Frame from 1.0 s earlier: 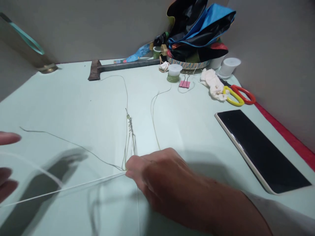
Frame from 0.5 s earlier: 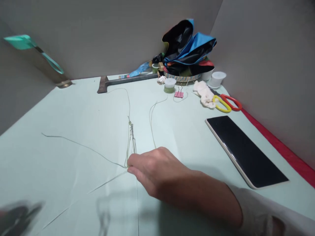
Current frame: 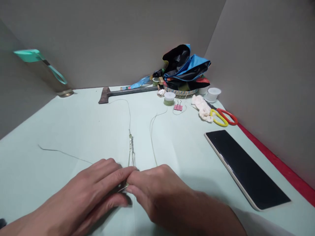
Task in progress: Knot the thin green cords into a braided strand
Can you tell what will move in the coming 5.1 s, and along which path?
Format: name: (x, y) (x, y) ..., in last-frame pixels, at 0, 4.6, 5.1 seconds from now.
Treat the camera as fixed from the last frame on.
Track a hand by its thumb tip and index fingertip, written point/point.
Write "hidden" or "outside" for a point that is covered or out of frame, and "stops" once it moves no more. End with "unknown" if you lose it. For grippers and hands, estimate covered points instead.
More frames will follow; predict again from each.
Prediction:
thin green cords: (131, 165) (128, 171) (130, 169)
right hand: (130, 191)/(132, 197) (154, 162)/(153, 172) (149, 162)/(151, 166)

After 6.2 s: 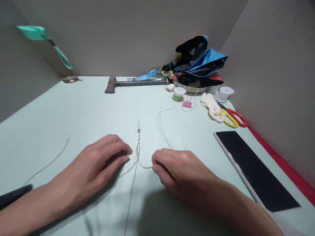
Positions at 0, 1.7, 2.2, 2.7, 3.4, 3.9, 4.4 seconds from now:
right hand: (160, 168)/(164, 175) (150, 186)/(156, 202) (146, 202)/(149, 212) (134, 195)/(146, 206) (140, 163)/(139, 161) (149, 166)/(147, 163) (150, 153)/(146, 158)

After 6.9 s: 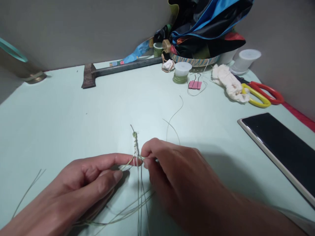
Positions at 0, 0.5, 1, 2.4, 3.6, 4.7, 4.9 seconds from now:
right hand: (156, 174)/(144, 168) (149, 173)/(143, 176) (144, 180)/(139, 173) (141, 168)/(136, 159) (152, 174)/(148, 167) unknown

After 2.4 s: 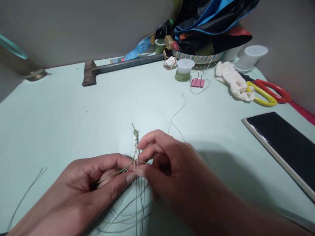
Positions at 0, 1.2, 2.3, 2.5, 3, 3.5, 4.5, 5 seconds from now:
thin green cords: (136, 165) (140, 170) hidden hidden hidden hidden hidden hidden
left hand: (132, 173)/(132, 174) (141, 168)/(134, 186) unknown
right hand: (142, 167)/(137, 158) (153, 173)/(149, 167) unknown

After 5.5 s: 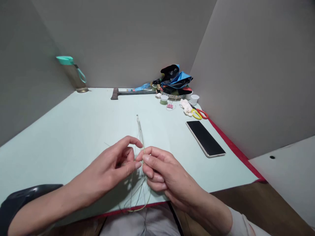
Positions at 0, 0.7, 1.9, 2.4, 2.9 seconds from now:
thin green cords: (142, 151) (135, 146) (137, 143) (136, 144) (134, 145)
left hand: (143, 156)/(142, 151) (123, 147)/(120, 161) unknown
right hand: (138, 155)/(140, 160) (167, 138)/(166, 147) (132, 163)/(137, 162) (142, 164)/(152, 166) (140, 163)/(150, 159)

